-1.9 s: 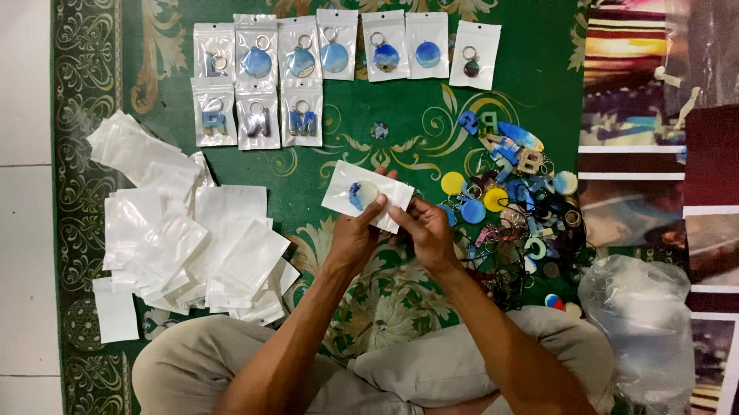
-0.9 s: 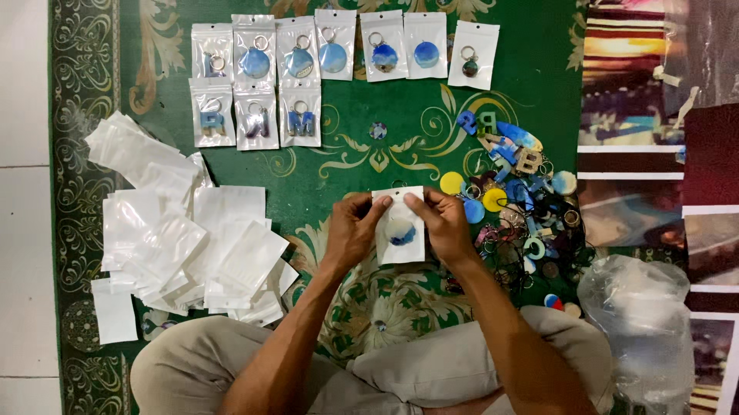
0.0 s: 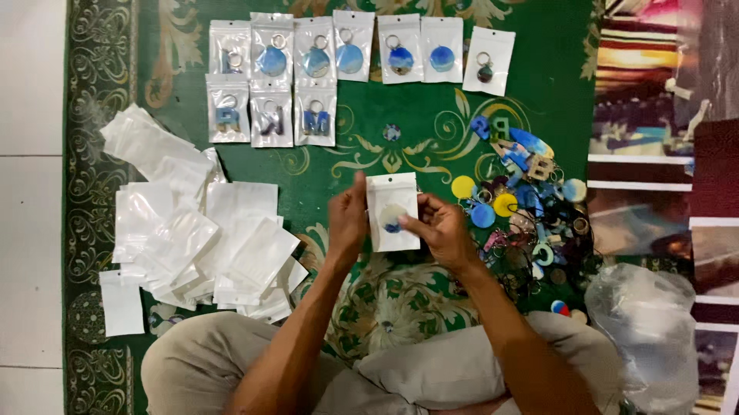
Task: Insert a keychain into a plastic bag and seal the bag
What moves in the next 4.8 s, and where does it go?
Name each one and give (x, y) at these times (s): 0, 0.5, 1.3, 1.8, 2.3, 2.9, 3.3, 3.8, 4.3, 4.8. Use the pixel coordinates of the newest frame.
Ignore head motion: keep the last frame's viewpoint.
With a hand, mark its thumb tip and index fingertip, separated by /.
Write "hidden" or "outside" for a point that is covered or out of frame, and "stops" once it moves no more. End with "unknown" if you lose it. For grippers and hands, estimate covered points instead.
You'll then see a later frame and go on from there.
white plastic bag with blue-and-white round charm: (393, 212) (365, 108) (350, 109) stops
white plastic zip bag: (264, 254) (264, 254) (273, 253) (335, 193) (397, 183) (379, 189) (380, 195) (403, 194) (405, 203) (393, 213)
left hand: (360, 177)/(376, 209) (343, 194)/(338, 181) (268, 238)/(266, 222) (305, 180)/(306, 177) (374, 184)/(351, 174) (385, 193)/(399, 195) (390, 197)/(389, 204) (424, 215)/(413, 199) (424, 246)/(410, 190) (434, 239)/(417, 193)
right hand: (391, 219)/(401, 210) (376, 109)/(378, 106) (321, 159)/(338, 139) (373, 226)/(382, 205) (424, 203)/(431, 207) (405, 211)/(409, 213) (409, 213)/(406, 202) (415, 210)/(408, 199) (409, 215)/(407, 204) (400, 223)/(400, 202)

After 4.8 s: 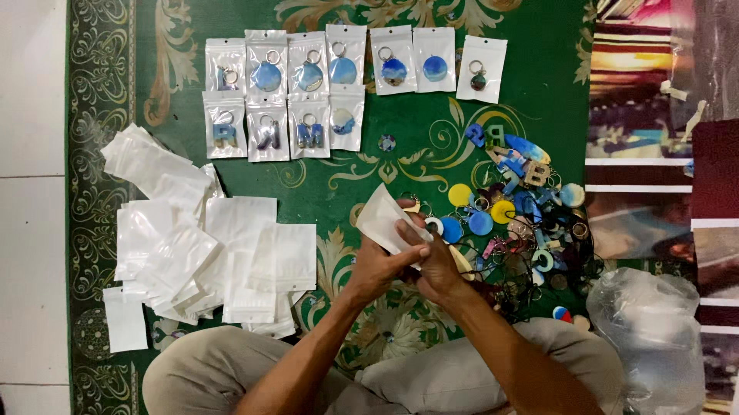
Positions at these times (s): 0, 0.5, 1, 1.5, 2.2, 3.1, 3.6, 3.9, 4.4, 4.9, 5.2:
white plastic zip bag: (390, 224) (395, 219) (358, 210) (331, 201) (364, 209) (362, 206) (365, 211) (367, 212) (361, 210) stops
round yellow keychain: (461, 195) (461, 195) (461, 195) (460, 195) (413, 205) (401, 211) stops
left hand: (431, 249)/(414, 203) (427, 248)/(415, 232) (390, 211)/(381, 192) (361, 199)/(353, 181) (396, 217)/(391, 202) (394, 211)/(389, 200) (396, 215)/(394, 204) (398, 217)/(397, 206) (390, 213)/(390, 203) stops
right hand: (398, 232)/(399, 210) (408, 239)/(401, 211) (400, 221)/(396, 229) (452, 204)/(475, 186) (417, 203)/(415, 195) (414, 205)/(411, 193) (417, 203)/(414, 204) (420, 200)/(415, 202) (415, 213)/(412, 193) (410, 216)/(409, 211) (422, 210)/(407, 206)

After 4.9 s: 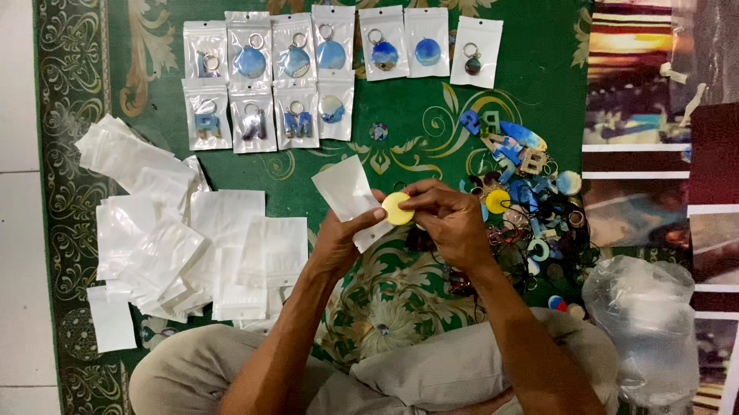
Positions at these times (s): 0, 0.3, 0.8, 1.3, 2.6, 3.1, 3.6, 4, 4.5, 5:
white plastic zip bag: (351, 201) (349, 200) (354, 202) (356, 203) (342, 193) (367, 194) (373, 199) (371, 198) (362, 194) (401, 217)
round yellow keychain: (397, 209) (397, 205) (399, 207) (398, 203) (372, 219) (381, 197) (379, 199) (375, 198) (360, 194) (402, 220)
left hand: (388, 213)/(382, 194) (386, 210)/(379, 192) (388, 210)/(386, 195) (390, 214)/(383, 197) (376, 202)/(367, 172) (371, 199)/(372, 188) (387, 207)/(376, 186) (384, 208)/(372, 186) (376, 199)/(365, 190) (334, 190)/(392, 191)
right hand: (403, 209)/(402, 203) (415, 202)/(400, 198) (405, 207)/(406, 204) (398, 216)/(397, 194) (380, 216)/(389, 208) (388, 202)/(391, 201) (389, 208)/(403, 211) (390, 206)/(397, 204) (403, 199)/(401, 201) (419, 203)/(423, 208)

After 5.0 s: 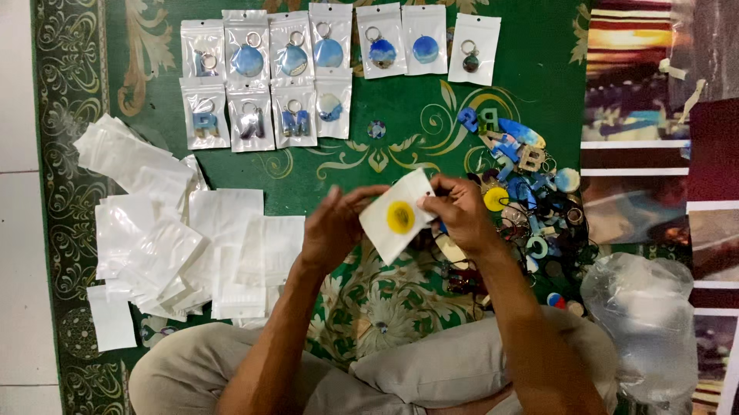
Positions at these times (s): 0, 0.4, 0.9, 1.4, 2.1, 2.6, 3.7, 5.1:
white plastic zip bag: (398, 214) (383, 216) (384, 225) (382, 225) (382, 153) (385, 97) (376, 98) (376, 98)
round yellow keychain: (400, 217) (378, 223) (380, 235) (381, 236) (380, 164) (384, 104) (376, 105) (376, 105)
white plastic zip bag: hidden hidden hidden hidden hidden hidden (350, 232) (396, 187)
left hand: (331, 187)/(389, 188) (375, 204)/(379, 210) (375, 200)/(381, 216) (363, 187)/(367, 220) (368, 203)/(344, 183) (276, 233)/(234, 209) (268, 235)/(250, 215) (416, 202)/(384, 148)
right hand: (417, 200)/(421, 205) (399, 211)/(407, 213) (398, 213)/(409, 216) (385, 200)/(395, 210) (386, 150)/(398, 165) (392, 86)/(404, 81) (358, 237)/(359, 212) (419, 191)/(422, 184)

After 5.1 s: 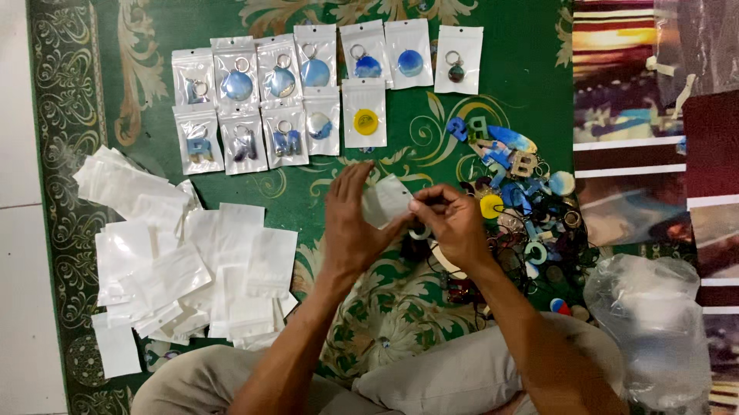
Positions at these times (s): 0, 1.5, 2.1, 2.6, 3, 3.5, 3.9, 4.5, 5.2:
white plastic zip bag: (388, 202) (395, 209) (384, 200) (413, 191) (417, 232) (415, 226) (414, 233) (310, 188) (347, 197)
blue and pale green letter keychain: hidden hidden hidden hidden hidden hidden hidden (505, 183) (415, 193)
left hand: (408, 216)/(372, 164) (389, 211)/(384, 216) (400, 229)/(391, 233) (416, 246)/(423, 192) (419, 243)/(431, 208) (417, 245)/(417, 211) (415, 248)/(413, 219) (346, 174)/(329, 182) (389, 198)/(378, 180)
right hand: (412, 204)/(414, 197) (407, 206)/(416, 212) (413, 214)/(398, 197) (408, 218)/(409, 193) (410, 235)/(402, 205) (398, 225)/(394, 217) (396, 230)/(400, 228) (488, 186)/(504, 188) (422, 203)/(408, 224)

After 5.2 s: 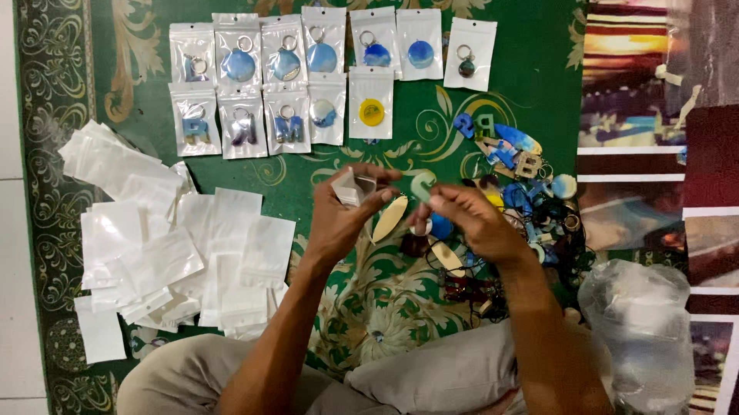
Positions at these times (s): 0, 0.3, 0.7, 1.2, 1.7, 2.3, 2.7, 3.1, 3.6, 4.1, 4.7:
white plastic zip bag: (353, 189) (359, 200) (359, 203) (359, 210) (360, 207) (364, 203) (363, 203) (356, 197) (354, 201) (354, 214) (352, 204)
blue and pale green letter keychain: (424, 188) (405, 207) (404, 204) (403, 200) (402, 199) (407, 204) (406, 207) (399, 201) (392, 195) stops
left hand: (397, 192)/(386, 173) (395, 210)/(393, 187) (392, 211)/(393, 189) (388, 204)/(389, 183) (391, 209)/(389, 187) (395, 208)/(394, 190) (401, 213)/(397, 193) (396, 206)/(388, 184) (388, 198)/(378, 178) (377, 196)/(378, 180) (384, 200)/(376, 179)
right hand: (431, 199)/(415, 220) (418, 209)/(416, 235) (421, 196)/(417, 218) (415, 210)/(419, 208) (417, 205)/(420, 210) (411, 195)/(427, 213) (412, 208)/(423, 218) (409, 203)/(416, 214) (409, 207)/(402, 204) (418, 209)/(411, 207) (414, 208)/(407, 195)

